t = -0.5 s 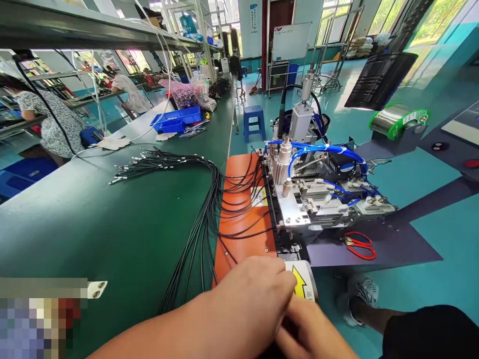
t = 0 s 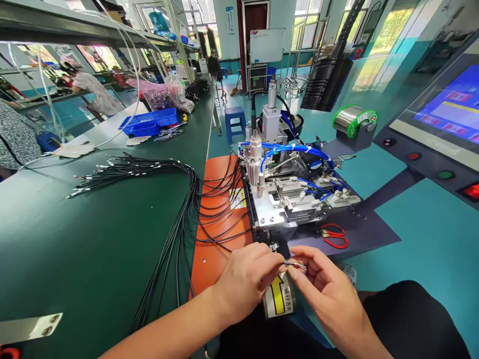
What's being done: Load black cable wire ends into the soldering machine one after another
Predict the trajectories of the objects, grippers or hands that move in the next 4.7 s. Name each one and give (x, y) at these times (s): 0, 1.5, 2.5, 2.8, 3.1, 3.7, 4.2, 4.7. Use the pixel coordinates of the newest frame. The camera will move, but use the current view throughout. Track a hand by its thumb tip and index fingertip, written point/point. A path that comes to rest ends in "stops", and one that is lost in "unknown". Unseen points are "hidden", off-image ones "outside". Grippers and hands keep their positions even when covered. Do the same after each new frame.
left hand: (281, 267)/(284, 267) (276, 256)/(269, 268) (279, 259)/(273, 267) (279, 261)/(274, 267) (279, 260)/(272, 269) (278, 259)/(270, 271) (269, 255)/(274, 251) (263, 253)/(273, 249)
right hand: (292, 268)/(291, 253) (292, 265)/(284, 257) (287, 250)/(286, 261) (286, 249)/(286, 262) (289, 254)/(285, 261) (286, 248)/(287, 262) (282, 241)/(283, 252) (281, 240)/(280, 250)

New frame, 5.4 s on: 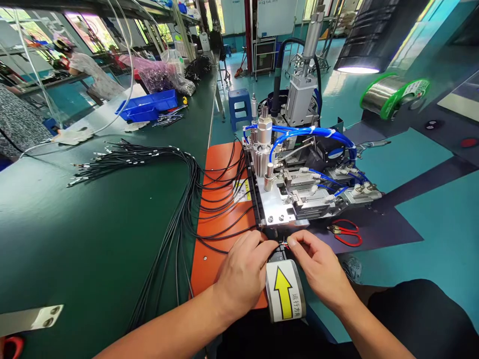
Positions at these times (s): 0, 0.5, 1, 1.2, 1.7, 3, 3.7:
black cable: (219, 250) (220, 250) (219, 250) (219, 250) (218, 249) (214, 249) (224, 240)
left hand: (268, 254)/(279, 248) (271, 254)/(278, 251) (270, 259)/(278, 252) (270, 260)/(275, 256) (269, 256)/(270, 261) (260, 254)/(263, 262) (205, 180)/(214, 177)
right hand: (289, 239)/(289, 248) (289, 238)/(289, 250) (290, 240)/(287, 249) (290, 248)/(287, 257) (292, 244)/(291, 254) (289, 239)/(288, 249) (275, 290)/(262, 281)

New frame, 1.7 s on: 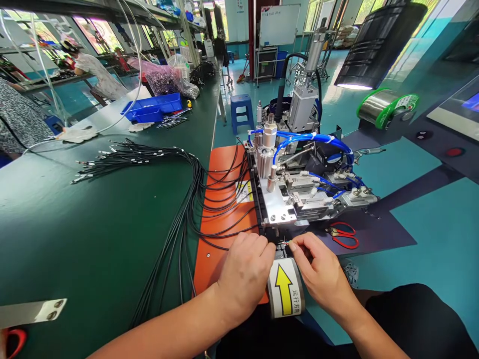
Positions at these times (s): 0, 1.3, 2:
black cable: (221, 247) (217, 247) (229, 237)
left hand: (270, 254)/(271, 259) (262, 252)/(264, 259) (214, 179)/(221, 177)
right hand: (293, 243)/(292, 253) (290, 238)/(289, 248) (278, 284)/(265, 275)

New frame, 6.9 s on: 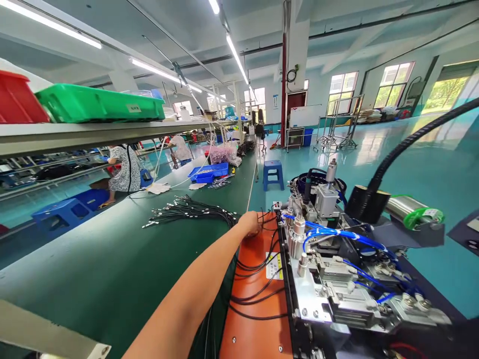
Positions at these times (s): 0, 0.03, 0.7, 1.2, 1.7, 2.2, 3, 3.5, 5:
black cable: hidden hidden (203, 325) outside (274, 312) (260, 320) (261, 321) (259, 322) (260, 326)
left hand: (262, 227)/(259, 223) (262, 226)/(258, 221) (219, 290)/(213, 287) (262, 331)/(268, 325) outside outside outside outside outside

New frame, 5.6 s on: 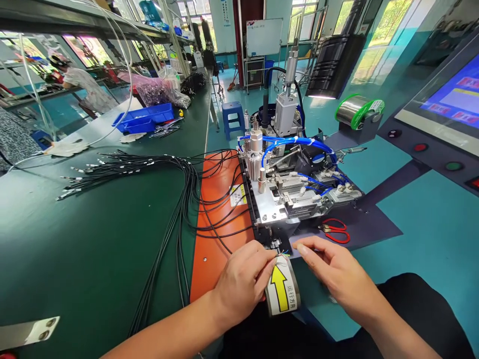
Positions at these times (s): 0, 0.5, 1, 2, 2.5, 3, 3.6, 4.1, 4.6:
left hand: (273, 262)/(279, 259) (273, 261)/(279, 260) (273, 261)/(278, 261) (264, 250)/(274, 246) (263, 251)/(273, 246) (263, 250)/(273, 246) (263, 250)/(273, 246) (263, 250)/(272, 247) (264, 254)/(272, 251)
right hand: (297, 247)/(290, 249) (287, 248)/(284, 258) (286, 244)/(284, 256) (282, 234)/(283, 245) (282, 235)/(284, 247) (282, 235)/(284, 247) (282, 235)/(284, 247) (282, 236)/(283, 247) (286, 239)/(282, 248)

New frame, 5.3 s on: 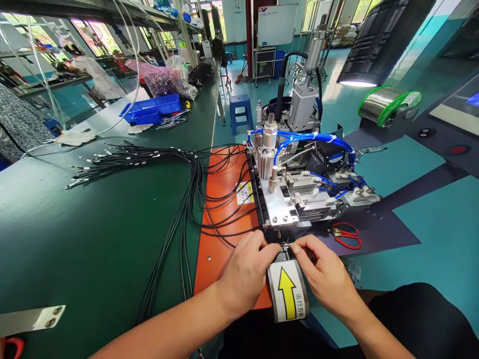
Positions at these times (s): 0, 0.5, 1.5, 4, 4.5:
left hand: (272, 255)/(279, 254) (273, 255)/(280, 253) (267, 255)/(270, 258) unknown
right hand: (295, 244)/(294, 256) (297, 244)/(291, 244) (291, 237)/(292, 249) unknown

